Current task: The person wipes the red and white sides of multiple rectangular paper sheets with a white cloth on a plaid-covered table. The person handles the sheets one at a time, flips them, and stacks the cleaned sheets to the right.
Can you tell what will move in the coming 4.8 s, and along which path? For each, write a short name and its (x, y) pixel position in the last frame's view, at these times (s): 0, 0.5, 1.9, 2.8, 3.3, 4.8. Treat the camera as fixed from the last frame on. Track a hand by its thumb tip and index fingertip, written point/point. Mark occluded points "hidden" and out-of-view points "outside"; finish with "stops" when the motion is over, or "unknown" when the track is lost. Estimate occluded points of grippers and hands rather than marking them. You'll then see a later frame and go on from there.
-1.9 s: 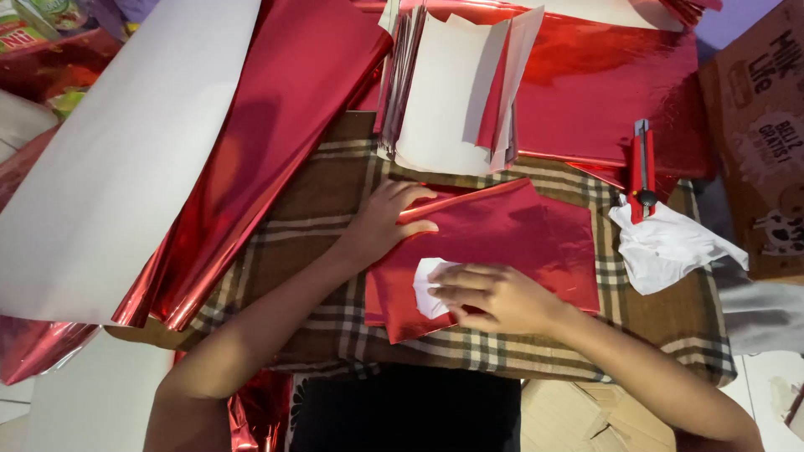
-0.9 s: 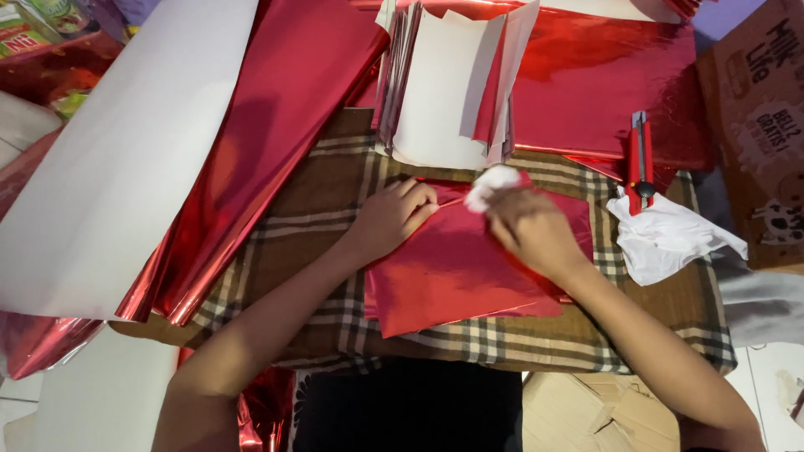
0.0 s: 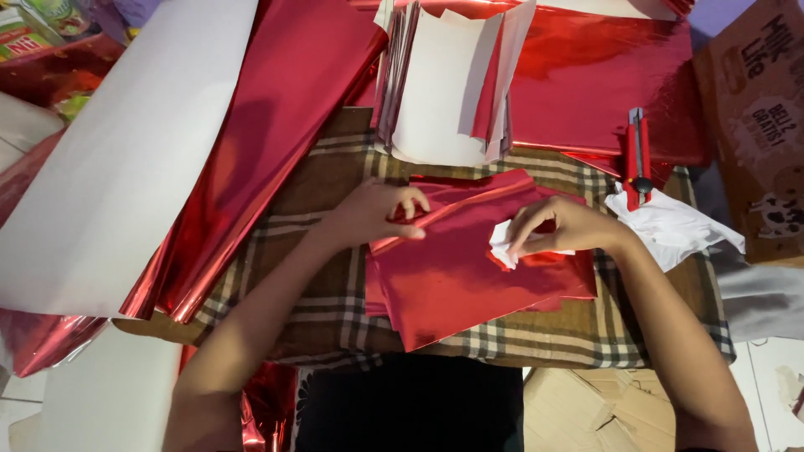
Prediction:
small white wiping cloth: (507, 244) (512, 261) (511, 260) (509, 258) (535, 196) (526, 198)
red and white paper sheet: (462, 260) (413, 216) (448, 82) (441, 83) stops
left hand: (426, 238)/(424, 211) (368, 163)/(344, 136) (485, 97)/(479, 93) (494, 194)/(492, 170) (454, 231)/(455, 189) (436, 206)/(449, 197)
right hand: (515, 260)/(506, 258) (517, 270)/(511, 275) (519, 273)/(515, 274) (513, 273)/(505, 272) (527, 198)/(531, 177) (520, 196)/(533, 186)

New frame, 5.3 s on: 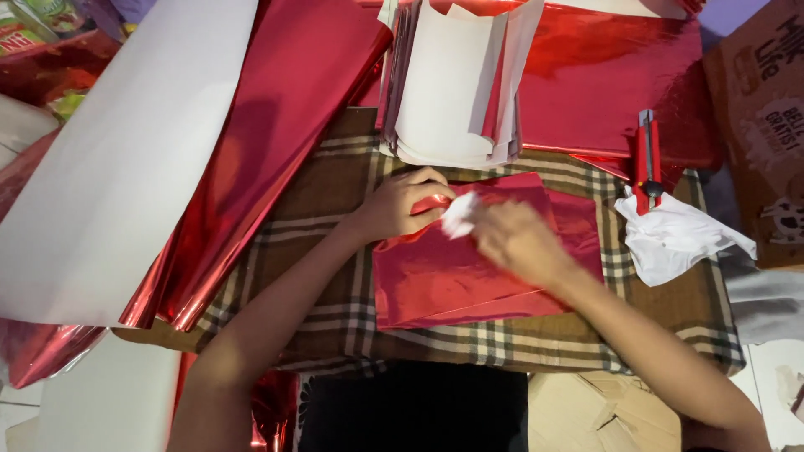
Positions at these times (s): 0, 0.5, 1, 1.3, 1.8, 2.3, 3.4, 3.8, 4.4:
small white wiping cloth: (461, 215) (420, 282) (395, 261) (397, 251) (426, 221) (390, 254) (456, 290) (493, 267) (439, 300)
left hand: (444, 211)/(456, 199) (439, 197)/(457, 203) (441, 204)/(452, 204) (439, 199)/(447, 205) (440, 196)/(454, 198) (433, 189)/(457, 200) (443, 211)/(457, 198) stops
right hand: (473, 239)/(473, 230) (443, 299)/(430, 297) (407, 307)/(398, 286) (413, 282)/(403, 269) (425, 260)/(419, 236) (405, 302)/(395, 274) (437, 279)/(447, 265) (462, 225)/(493, 233) (424, 293)/(427, 282)

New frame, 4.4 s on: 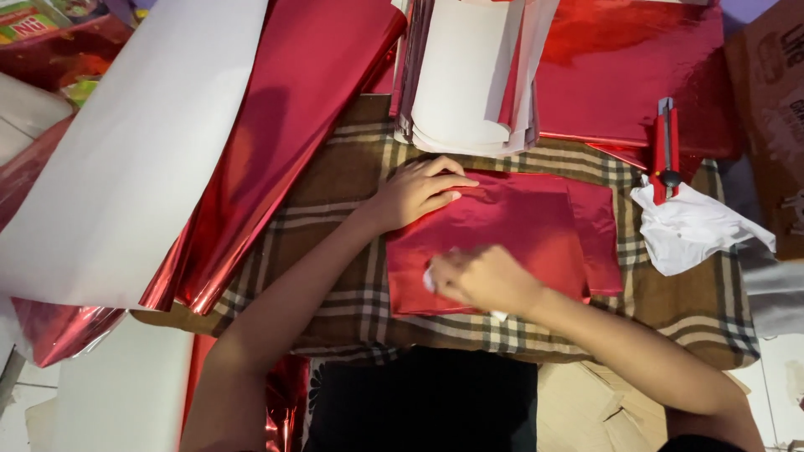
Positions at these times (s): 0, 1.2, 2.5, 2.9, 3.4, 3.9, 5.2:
small white wiping cloth: (452, 289) (519, 211) (542, 193) (541, 193) (540, 195) (566, 182) (442, 206)
red and white paper sheet: (485, 241) (485, 247) (461, 89) (471, 78) (483, 65) stops
left hand: (457, 196)/(472, 186) (455, 195)/(465, 186) (487, 92)/(501, 102) (496, 106)/(504, 91) (529, 87)/(534, 75) (488, 227)/(495, 185) (460, 170)/(485, 174)
right hand: (437, 282)/(441, 270) (504, 196)/(511, 183) (529, 163)/(540, 154) (529, 165)/(538, 153) (527, 167)/(539, 155) (557, 159)/(571, 158) (445, 244)/(451, 221)

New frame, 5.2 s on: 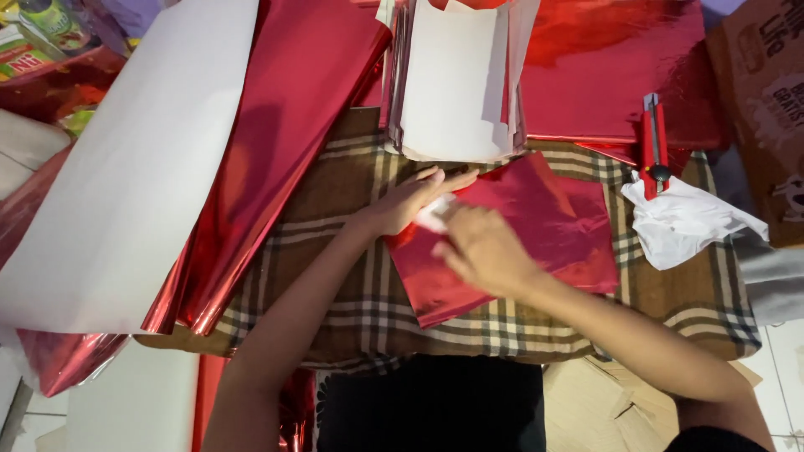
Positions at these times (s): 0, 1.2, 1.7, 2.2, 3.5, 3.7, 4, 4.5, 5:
small white wiping cloth: (436, 213) (465, 259) (604, 236) stops
red and white paper sheet: (484, 236) (486, 239) (484, 239) (448, 240) (452, 104) (477, 67) (455, 38) (428, 81) (453, 80)
left hand: (449, 178)/(475, 180) (461, 217)/(473, 186) (458, 245)/(461, 184) (402, 241)/(405, 192) (485, 125)/(468, 123) (484, 15)/(478, 7) (469, 29)/(519, 16) (486, 121)/(477, 92) (514, 165)/(498, 99)
right hand: (441, 251)/(446, 228) (441, 328)/(449, 269) (570, 258)/(587, 227) (571, 257)/(586, 230) (563, 256)/(581, 230) (563, 259)/(581, 232) (568, 260)/(584, 228) stops

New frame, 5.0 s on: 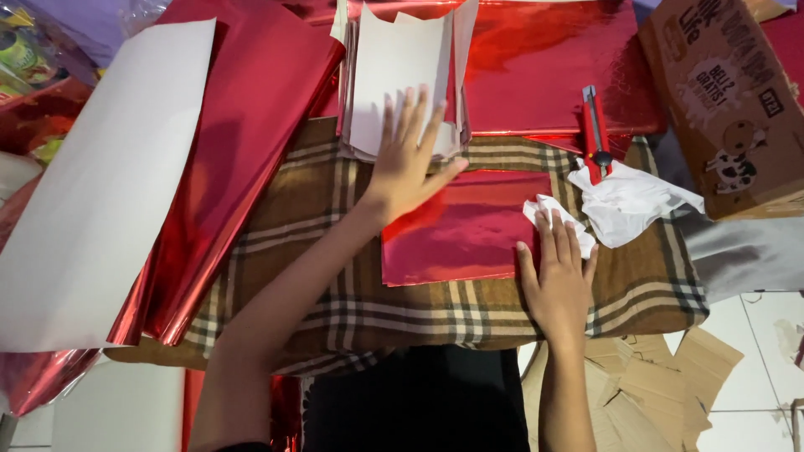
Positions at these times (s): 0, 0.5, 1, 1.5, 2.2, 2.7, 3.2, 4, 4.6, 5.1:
small white wiping cloth: (557, 222) (462, 239) (556, 203) (389, 264) (547, 214) (547, 211) (550, 212) (549, 209) (536, 218) (535, 221)
red and white paper sheet: (464, 229) (464, 224) (453, 231) (447, 224) (424, 229) (358, 192) (244, 98) (393, 86) stops
red and white paper sheet: hidden hidden hidden hidden hidden (427, 235) (427, 235) (427, 235) (450, 228) (448, 230)
left hand: (467, 161)/(446, 99) (435, 238)/(447, 202) (423, 223)/(433, 190) (423, 224)/(431, 185) (415, 231)/(420, 181) (357, 162)/(339, 122) (417, 112)/(443, 92) (427, 127)/(420, 124) (434, 234)/(446, 197) (410, 202)/(433, 183)
right hand: (518, 247)/(541, 216) (433, 283)/(447, 249) (516, 227)/(548, 201) (375, 320)/(375, 271) (516, 234)/(538, 208) (519, 233)/(536, 207) (521, 232)/(537, 205) (515, 231)/(535, 209) (498, 240)/(521, 220) (492, 244)/(523, 216)

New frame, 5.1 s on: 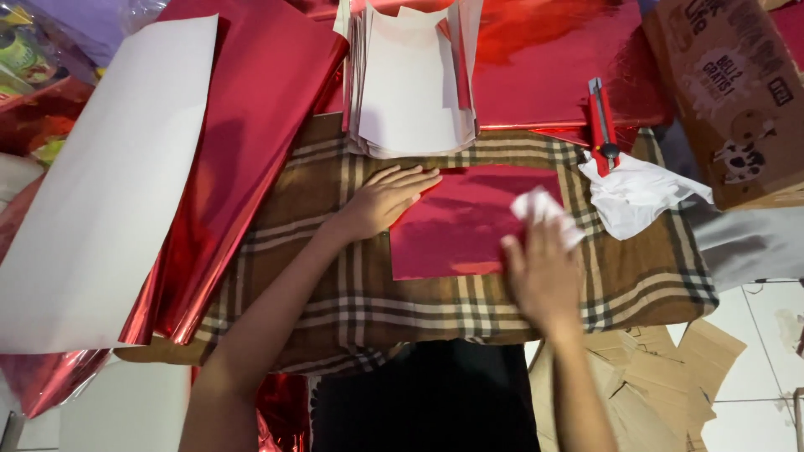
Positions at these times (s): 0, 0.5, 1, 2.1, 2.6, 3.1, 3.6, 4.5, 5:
small white wiping cloth: (545, 215) (422, 215) (544, 196) (585, 172) (585, 172) (585, 172) (569, 172) (463, 210) (521, 180)
red and white paper sheet: (472, 222) (483, 218) (455, 225) (473, 229) (397, 140) (456, 46) (452, 197) (466, 195) (445, 201)
left hand: (418, 197)/(440, 178) (410, 180)/(436, 163) (424, 208)/(434, 163) (440, 234)/(429, 168) (363, 135)/(321, 81) (453, 167)/(474, 158) (408, 301)/(428, 305) (448, 285)/(446, 197) (449, 294)/(446, 195)
right hand: (501, 238)/(530, 210) (387, 273)/(398, 224) (501, 231)/(529, 191) (486, 240)/(489, 194) (481, 188)/(501, 100) (518, 152)/(532, 121) (570, 171)/(582, 152) (461, 244)/(466, 200) (533, 207)/(530, 174)

